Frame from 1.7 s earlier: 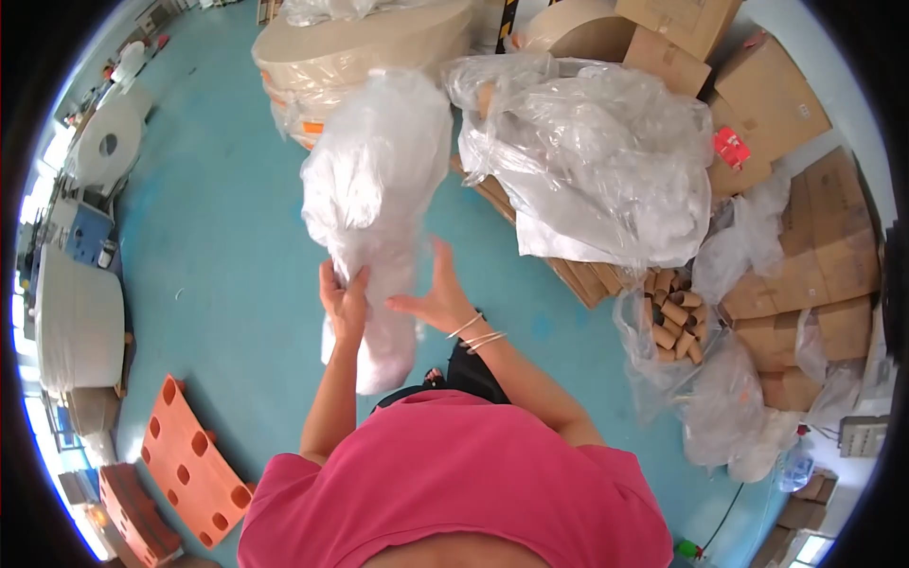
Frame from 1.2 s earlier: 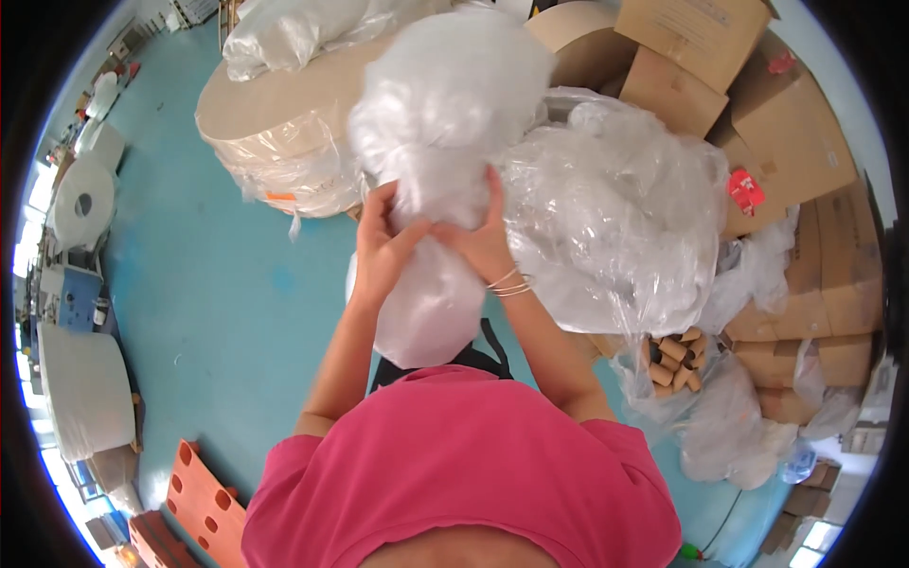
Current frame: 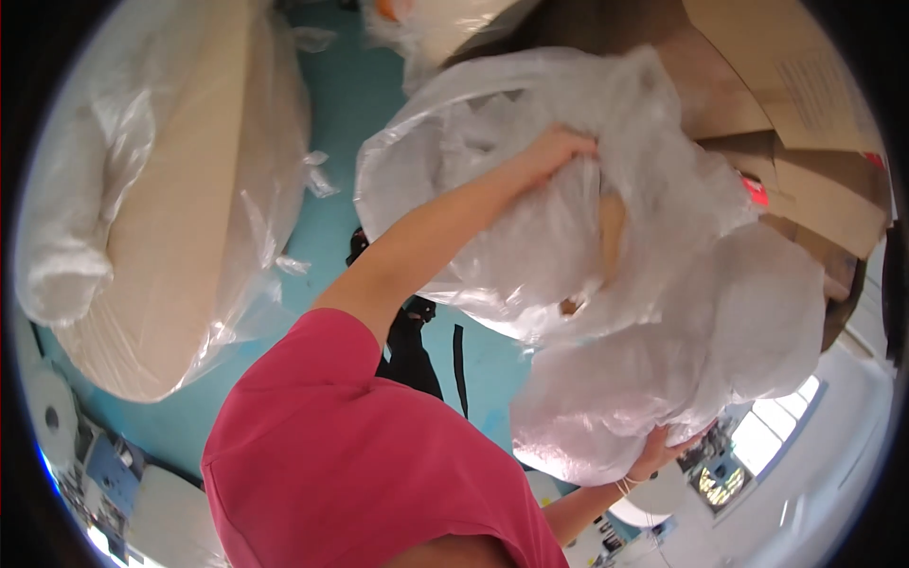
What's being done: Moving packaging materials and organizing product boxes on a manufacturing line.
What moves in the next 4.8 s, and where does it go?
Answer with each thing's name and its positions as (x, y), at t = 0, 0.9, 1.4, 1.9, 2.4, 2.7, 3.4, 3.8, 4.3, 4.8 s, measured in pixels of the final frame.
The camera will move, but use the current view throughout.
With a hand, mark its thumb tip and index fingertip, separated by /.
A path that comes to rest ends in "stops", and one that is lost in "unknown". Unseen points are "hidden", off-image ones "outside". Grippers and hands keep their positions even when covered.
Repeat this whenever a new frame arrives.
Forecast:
bundle of white plastic wrap: (679, 352) (671, 241) (647, 164) (654, 182) (671, 214) (627, 153) (623, 149) (645, 157) (634, 144) (604, 218)
large clear bag of plastic scraps: (533, 199) (507, 190) (546, 200) (509, 178) (544, 184) (558, 193) (557, 176) (607, 191) (604, 177) (572, 229)
left hand: (587, 168)/(584, 172) (401, 135)/(383, 121) (577, 112)/(562, 109) (448, 42)/(451, 47) (571, 72)/(575, 80) (605, 46)/(606, 54) (405, 126)/(420, 137) (637, 251)/(626, 248) (538, 283)/(522, 276) (487, 234)/(439, 169)
right hand: (663, 415)/(710, 415) (646, 282)/(706, 266) (617, 222)/(635, 179) (609, 254)/(640, 232) (631, 281)/(681, 280) (575, 178)/(606, 160) (609, 119)/(626, 117) (620, 242)/(660, 195) (574, 190)/(611, 159) (452, 370)/(468, 360)

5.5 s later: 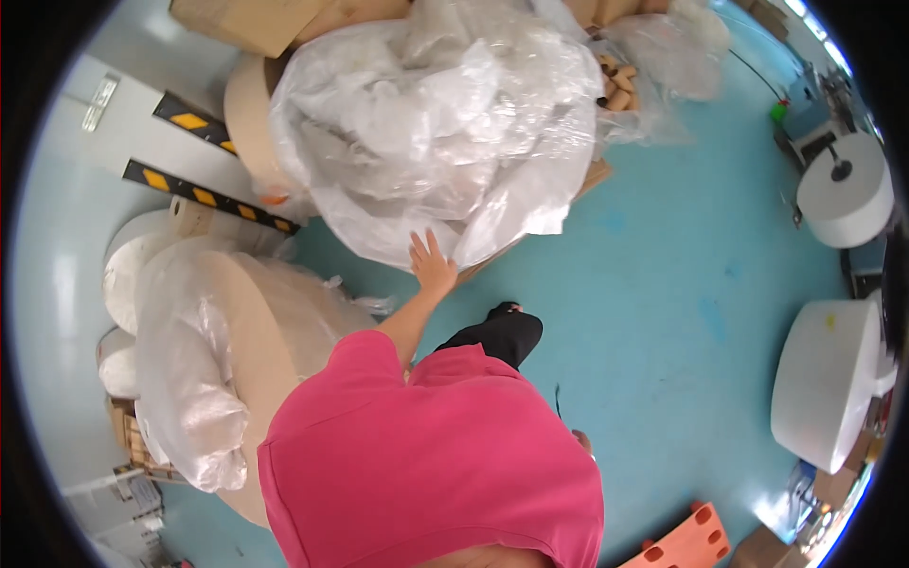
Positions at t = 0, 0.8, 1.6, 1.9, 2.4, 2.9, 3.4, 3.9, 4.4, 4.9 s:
left hand: (452, 262)/(430, 236) (710, 288)/(705, 286) (754, 399)/(750, 392) (774, 430)/(772, 423) (789, 508)/(787, 507) (790, 442)/(790, 436) (819, 466)/(818, 464) (822, 455)/(820, 449) (839, 431)/(837, 426) (856, 402)/(853, 400)
right hand: (566, 434)/(572, 430) (614, 437)/(609, 438) (731, 452)/(729, 453) (711, 485)/(708, 488) (703, 514)/(700, 513) (777, 507)/(775, 506) (794, 494)/(790, 492) (814, 475)/(810, 475) (836, 441)/(835, 439) (834, 440)/(830, 440)

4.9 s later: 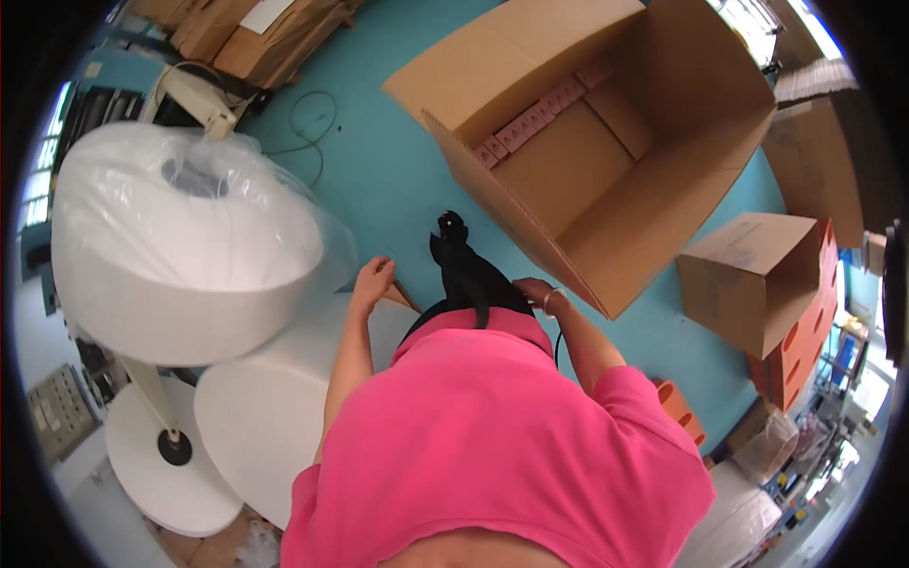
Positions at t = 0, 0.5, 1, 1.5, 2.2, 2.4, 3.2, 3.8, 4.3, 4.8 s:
left hand: (390, 268)/(390, 267) (327, 255)/(329, 260) (291, 172)/(291, 179) (298, 113)/(297, 119) (414, 71)/(427, 73) (448, 123)/(465, 131) (357, 102)/(351, 106) stops
right hand: (511, 287)/(511, 293) (474, 285)/(477, 287) (441, 243)/(440, 248) (406, 185)/(414, 190) (412, 214)/(413, 214) (412, 217)/(413, 216) (411, 209)/(410, 211) (401, 216)/(399, 218) stops

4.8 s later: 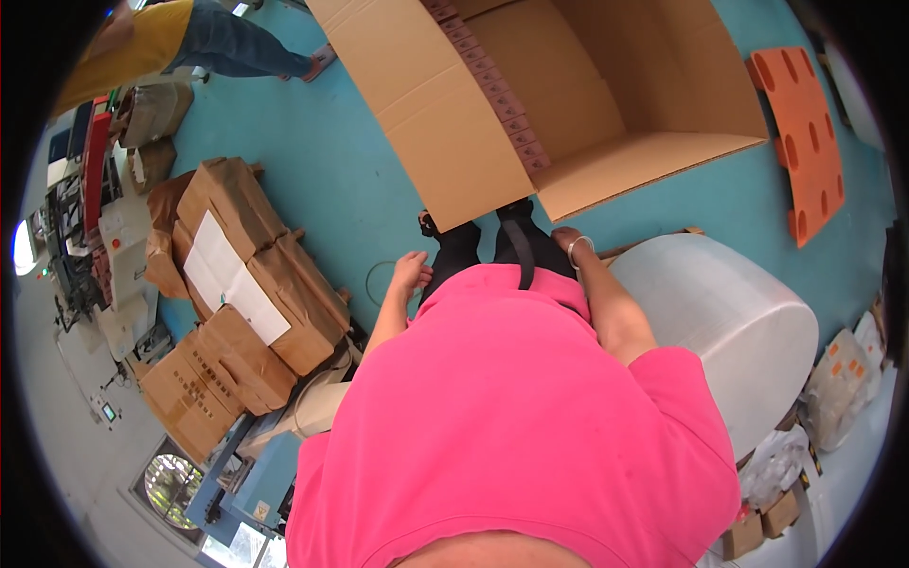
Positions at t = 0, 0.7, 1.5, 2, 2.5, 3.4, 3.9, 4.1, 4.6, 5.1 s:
left hand: (425, 252)/(427, 254) (403, 253)/(404, 256) (352, 266)/(355, 269) (368, 274)/(371, 279) (282, 228)/(288, 229) (253, 221)/(261, 223) (257, 220)/(264, 222) (248, 206)/(252, 210) (222, 174)/(228, 176) (210, 165)/(219, 170)
right hand: (552, 234)/(551, 236) (530, 232)/(536, 232) (451, 186)/(461, 179) (409, 186)/(421, 185) (356, 128)/(359, 129) (293, 124)/(300, 124) (266, 114)/(273, 114) (260, 110)/(266, 109) (229, 109)/(233, 107) (273, 103)/(282, 102)

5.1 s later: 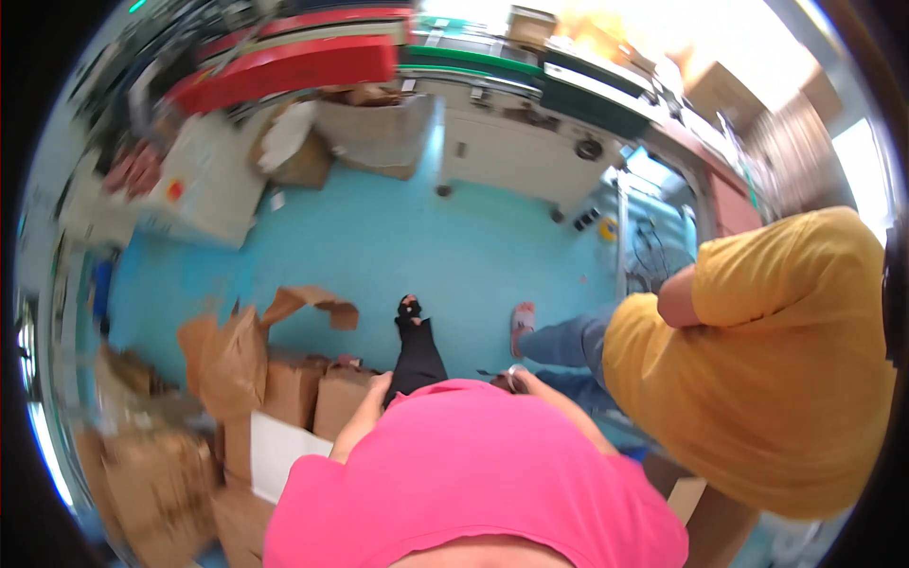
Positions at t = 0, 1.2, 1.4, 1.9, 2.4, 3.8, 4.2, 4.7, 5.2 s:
left hand: (394, 373)/(390, 381) (388, 235)/(390, 235) (422, 214)/(417, 219) (454, 192)/(448, 198) (483, 183)/(469, 192) (641, 182)/(632, 190) (671, 201)/(666, 209) (693, 236)/(685, 243) (694, 238)/(688, 244)
right hand: (489, 378)/(492, 383) (471, 251)/(475, 258) (471, 253)/(479, 261) (499, 256)/(497, 265) (535, 253)/(536, 260) (615, 231)/(611, 237) (692, 222)/(683, 223) (716, 348)/(721, 361) (758, 273)/(766, 275)

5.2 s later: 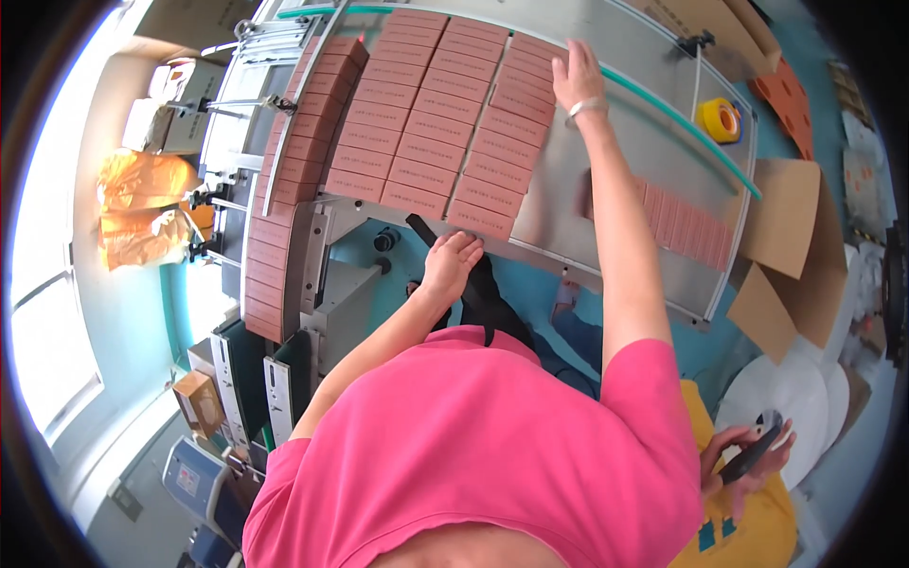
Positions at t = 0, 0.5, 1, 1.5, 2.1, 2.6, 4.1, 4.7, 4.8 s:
row of small pink boxes: (510, 135) (516, 146) (532, 154) (554, 153) (571, 162) (570, 172) (575, 162) stops
left hand: (457, 233)/(462, 230) (485, 220)/(490, 224) (479, 218)/(485, 223) (494, 214)/(497, 219) (507, 217)/(482, 188) (497, 198)/(492, 209) (512, 253)/(480, 222) (485, 236)/(480, 220) (481, 234)/(476, 217)
right hand: (559, 59)/(571, 41) (536, 52)/(563, 46) (578, 61)/(589, 59) (623, 73)/(623, 73) (664, 117)/(659, 116) (651, 116)/(648, 113) (689, 92)/(663, 85) stops

